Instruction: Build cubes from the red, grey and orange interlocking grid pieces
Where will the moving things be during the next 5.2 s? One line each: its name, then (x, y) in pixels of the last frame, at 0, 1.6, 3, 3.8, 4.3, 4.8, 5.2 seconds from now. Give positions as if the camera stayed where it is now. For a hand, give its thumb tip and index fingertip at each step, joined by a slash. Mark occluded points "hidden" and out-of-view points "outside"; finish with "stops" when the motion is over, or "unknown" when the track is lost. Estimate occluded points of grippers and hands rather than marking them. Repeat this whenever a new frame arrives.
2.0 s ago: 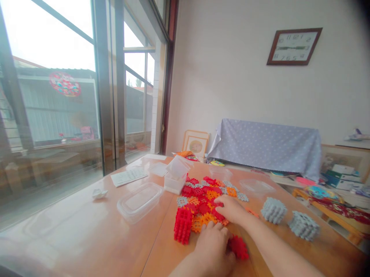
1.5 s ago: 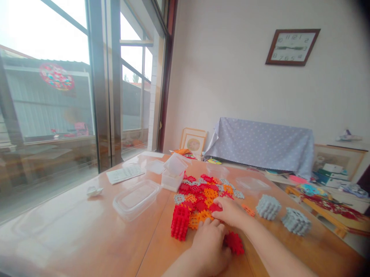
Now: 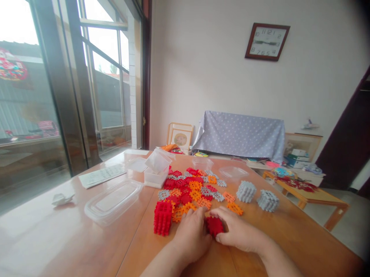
solid red interlocking piece: hidden (188, 191) (214, 221) (213, 225) (213, 225) (213, 225) hidden
solid red interlocking piece: hidden hidden (177, 197) (177, 197) (177, 195) (204, 193) (209, 216)
right hand: (220, 238)/(212, 222) (193, 193)/(190, 192) (223, 232)/(215, 211) (188, 199)/(177, 192) (183, 200)/(179, 199) (210, 201)/(204, 196) (215, 228)/(206, 209)

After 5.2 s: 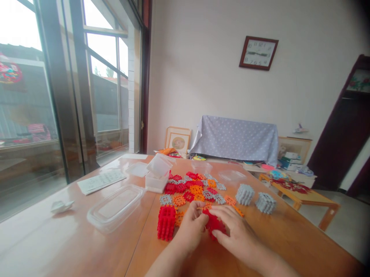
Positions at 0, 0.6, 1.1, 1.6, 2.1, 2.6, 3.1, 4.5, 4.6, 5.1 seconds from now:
solid red interlocking piece: (213, 219) (218, 225) stops
solid red interlocking piece: hidden hidden hidden hidden hidden hidden hidden (210, 195) (211, 201) (214, 210)
left hand: (210, 216)/(205, 208) (206, 221)/(207, 213) (206, 226)/(208, 217) (204, 222)/(207, 218) (202, 226)/(207, 222) (204, 226)/(206, 223) (204, 226)/(207, 222) (207, 210)/(206, 210) (209, 206)/(207, 209) (212, 209)/(209, 213)
right hand: (219, 231)/(209, 213) (226, 236)/(219, 220) (226, 240)/(218, 218) (224, 211)/(220, 201) (201, 199)/(196, 195) (207, 195)/(205, 197) (200, 185)/(196, 183) (215, 188)/(211, 192) (217, 193)/(210, 197) (218, 219)/(210, 201)

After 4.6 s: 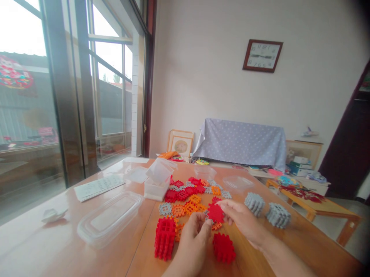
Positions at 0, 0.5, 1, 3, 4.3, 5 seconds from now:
solid red interlocking piece: (216, 213) (218, 225) (225, 241) stops
left hand: (214, 221)/(211, 223) (217, 225)/(214, 229) (212, 238)/(211, 230) (212, 237)/(214, 231) (212, 228)/(216, 222) unknown
right hand: (222, 204)/(215, 208) (225, 237)/(214, 215) (236, 257)/(222, 227) (234, 216)/(227, 212) (178, 194)/(171, 194) (174, 186)/(171, 186)

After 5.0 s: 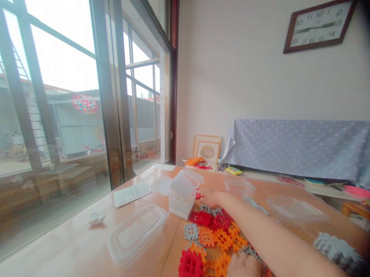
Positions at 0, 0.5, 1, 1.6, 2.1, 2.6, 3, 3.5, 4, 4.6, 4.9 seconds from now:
solid red interlocking piece: hidden hidden hidden hidden hidden (226, 199) (231, 203) (281, 264) (282, 268) outside outside
right hand: (201, 202)/(198, 201) (211, 215)/(209, 216) (233, 201)/(230, 204) (217, 197)/(217, 193) (216, 201)/(216, 197) (230, 208)/(231, 208) (235, 215)/(227, 201) (295, 270)/(272, 239) outside/(274, 251) outside outside

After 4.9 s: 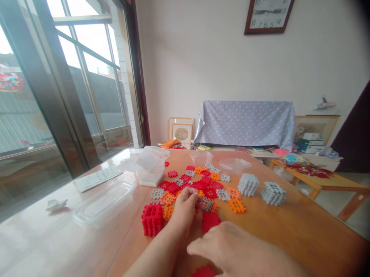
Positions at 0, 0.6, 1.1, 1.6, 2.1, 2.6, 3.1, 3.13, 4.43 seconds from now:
solid red interlocking piece: (203, 272) hidden hidden (212, 217) (212, 219) (212, 219) (212, 219) (212, 219) hidden
solid red interlocking piece: hidden hidden hidden hidden hidden (200, 186) (196, 184) (197, 184) (212, 213)
left hand: (202, 193)/(198, 196) (200, 193)/(198, 196) (201, 191)/(197, 196) (199, 195)/(197, 197) (194, 196)/(195, 194) (192, 198)/(193, 189) stops
right hand: (207, 275)/(203, 268) (207, 267)/(208, 265) (209, 273)/(210, 273) (220, 225)/(216, 215) (217, 211)/(215, 205) (212, 194)/(205, 182) (200, 189)/(197, 186) (200, 188)/(198, 186) (217, 222)/(209, 203)

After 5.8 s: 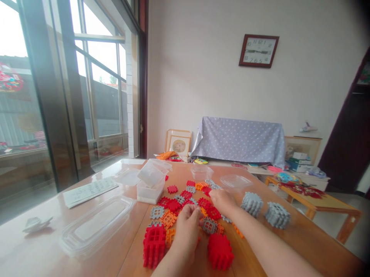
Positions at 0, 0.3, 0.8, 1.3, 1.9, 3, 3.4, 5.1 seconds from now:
solid red interlocking piece: (208, 191) (214, 200) (217, 215) (230, 228) (219, 244) (219, 246) (219, 246) hidden
solid red interlocking piece: hidden hidden hidden hidden hidden (207, 191) (211, 206) (218, 244)
right hand: (212, 194)/(213, 200) (218, 201)/(214, 204) (223, 226)/(214, 216) (238, 243)/(228, 219) (234, 262)/(219, 228) (212, 193)/(213, 199) (218, 199)/(216, 208) (198, 188)/(195, 187)

